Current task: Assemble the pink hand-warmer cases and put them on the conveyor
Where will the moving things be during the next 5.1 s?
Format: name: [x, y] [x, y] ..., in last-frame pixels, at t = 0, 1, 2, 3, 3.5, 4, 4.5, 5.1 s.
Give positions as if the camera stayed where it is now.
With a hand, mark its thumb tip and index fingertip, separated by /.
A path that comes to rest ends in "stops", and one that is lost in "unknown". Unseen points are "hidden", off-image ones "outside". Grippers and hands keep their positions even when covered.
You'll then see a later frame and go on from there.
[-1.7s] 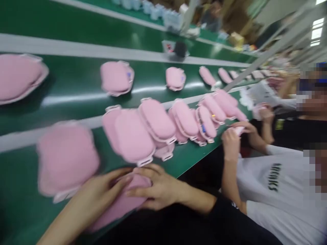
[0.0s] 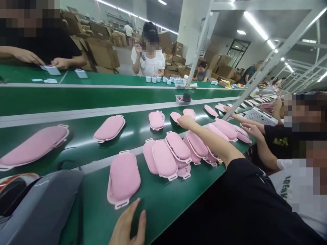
pink hand-warmer case: [157, 120] [105, 186] [150, 240] outside outside outside hidden hidden
pink hand-warmer case: [109, 128] [109, 128] [109, 128] [109, 128] [109, 128] [125, 126] outside outside
left hand: [141, 212]/[136, 200] [117, 196]/[80, 192] outside/[138, 224] outside outside outside outside outside
right hand: [176, 124]/[177, 119] [133, 206]/[111, 192] [159, 204]/[153, 192] unknown

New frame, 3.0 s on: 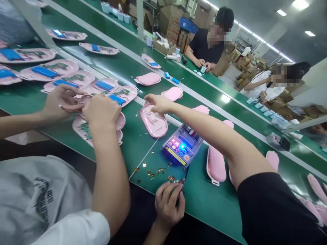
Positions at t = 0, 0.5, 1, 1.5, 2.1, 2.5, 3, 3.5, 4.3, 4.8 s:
pink hand-warmer case: [170, 152] [151, 127] [151, 127] hidden hidden hidden hidden hidden hidden hidden
pink hand-warmer case: [228, 125] [228, 125] [235, 133] outside [224, 233] [215, 232] [216, 230] [216, 228] [220, 231] [219, 234]
left hand: [177, 189]/[181, 186] [178, 188]/[181, 186] [179, 193]/[182, 187] outside/[220, 229] outside/[202, 225] [205, 244]/[200, 231] [200, 242]/[197, 232] outside/[199, 231] outside/[206, 222] outside/[199, 235]

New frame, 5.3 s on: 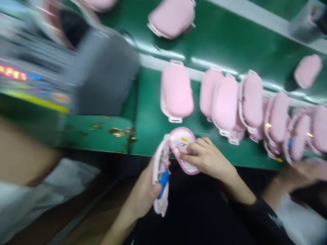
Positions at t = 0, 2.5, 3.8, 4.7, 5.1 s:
pink hand-warmer case: [168, 167] [169, 168] [177, 173] [176, 167] [176, 166]
right hand: [186, 157]/[178, 156] [167, 146]/[170, 139] [183, 162]/[175, 151] [179, 161]/[172, 155] [184, 181]/[190, 138]

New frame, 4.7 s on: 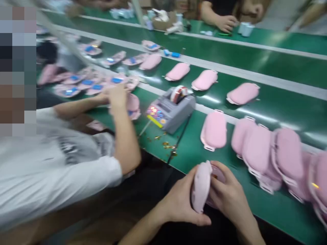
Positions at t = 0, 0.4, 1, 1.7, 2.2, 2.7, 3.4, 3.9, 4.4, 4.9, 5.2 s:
pink hand-warmer case: [204, 186] [190, 184] [188, 191] [193, 191] [196, 200] [200, 217] [212, 178] [204, 167] [195, 168] [201, 172] [202, 168]
left hand: [211, 228]/[203, 165] [209, 208]/[206, 177] [210, 219]/[205, 185] [216, 224]/[207, 186] [219, 230]/[215, 190] outside/[212, 221] [205, 194]/[204, 172] [209, 177]/[213, 169] [210, 166]/[211, 162] [207, 180]/[220, 176] [209, 175]/[217, 173]
right hand: [208, 180]/[203, 174] [211, 199]/[220, 163] [203, 196]/[214, 166] [206, 190]/[211, 166] [225, 210]/[218, 173] [230, 229]/[214, 205] [231, 199]/[225, 183] [222, 181]/[220, 170] [217, 191]/[219, 172] [221, 184]/[221, 176] [219, 177]/[220, 173]

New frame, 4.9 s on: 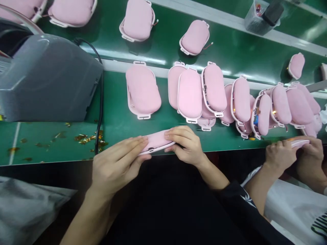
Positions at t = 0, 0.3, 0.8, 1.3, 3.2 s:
pink hand-warmer case: [156, 142] [156, 139] [149, 146] [145, 149] [244, 56]
left hand: [147, 152]/[152, 142] [146, 146]/[151, 140] [140, 155]/[133, 148] [137, 156]/[132, 151] unknown
right hand: [163, 148]/[162, 140] [161, 142]/[162, 136] [147, 155]/[145, 146] [151, 151]/[148, 142] unknown

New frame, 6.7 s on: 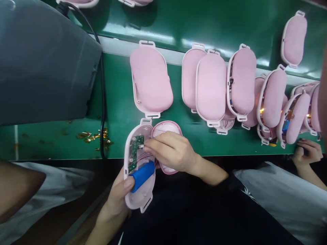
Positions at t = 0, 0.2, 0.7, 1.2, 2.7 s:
left hand: [134, 174]/[145, 153] [140, 173]/[149, 151] [144, 176]/[149, 157] unknown
right hand: [144, 149]/[144, 145] [145, 149]/[144, 146] [151, 146]/[153, 137] [169, 159]/[166, 161] [153, 145]/[154, 149]

